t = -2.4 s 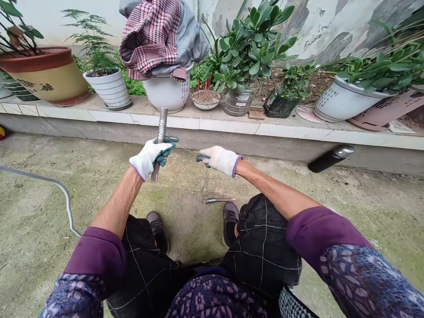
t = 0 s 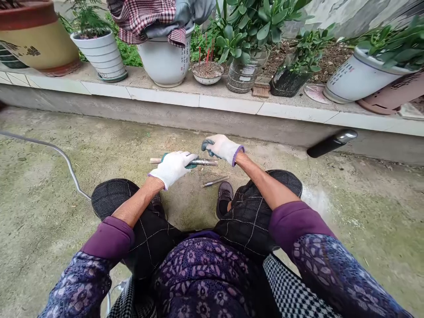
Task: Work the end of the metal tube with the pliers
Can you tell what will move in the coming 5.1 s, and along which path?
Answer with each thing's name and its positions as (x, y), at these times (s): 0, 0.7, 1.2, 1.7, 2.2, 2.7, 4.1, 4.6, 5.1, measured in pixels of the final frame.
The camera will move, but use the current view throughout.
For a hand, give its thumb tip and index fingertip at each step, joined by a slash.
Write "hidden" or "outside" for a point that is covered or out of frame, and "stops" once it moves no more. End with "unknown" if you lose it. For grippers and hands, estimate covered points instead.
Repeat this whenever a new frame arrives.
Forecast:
silver wire-wrapped tube: (184, 162) (177, 160) (177, 152) (181, 161) (174, 152) (183, 163) (174, 159) (182, 166) (185, 166)
left hand: (191, 166)/(193, 160) (182, 162)/(185, 160) (182, 156)/(183, 146) (187, 165)/(189, 162) (181, 154)/(182, 146) (189, 169)/(192, 166) (183, 160)/(183, 157) (192, 171)/(193, 167) (196, 168)/(192, 165)
right hand: (207, 148)/(202, 152) (197, 161)/(193, 165) (193, 155)/(189, 158) (201, 153)/(199, 156) (192, 162)/(188, 165) (202, 151)/(198, 154) (196, 162)/(194, 165) (197, 154)/(194, 156) (196, 158)/(196, 160)

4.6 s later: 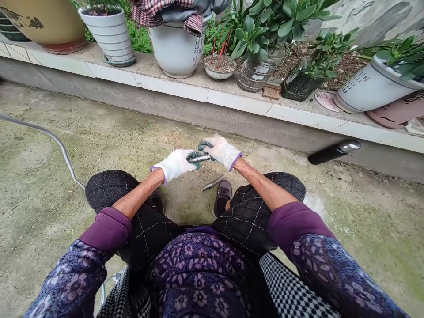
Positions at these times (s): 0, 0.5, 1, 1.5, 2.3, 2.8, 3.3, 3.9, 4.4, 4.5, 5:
silver wire-wrapped tube: (187, 160) (191, 159) (183, 145) (185, 149) (189, 148) (186, 142) (181, 153) (177, 146) (179, 141) (180, 139) (188, 148)
left hand: (197, 166)/(198, 161) (202, 163)/(198, 160) (194, 151)/(191, 151) (193, 153)/(194, 153) (193, 155)/(197, 152) (199, 149)/(194, 149) (190, 156)/(191, 155) (186, 151)/(187, 150) unknown
right hand: (204, 149)/(200, 151) (203, 152)/(202, 155) (197, 151)/(194, 153) (204, 151)/(204, 155) (204, 138)/(203, 141) (202, 141)/(201, 144) (206, 142)/(204, 144) (202, 145)/(198, 148) (202, 142)/(200, 144) (200, 146)/(198, 148) (210, 137)/(205, 139)

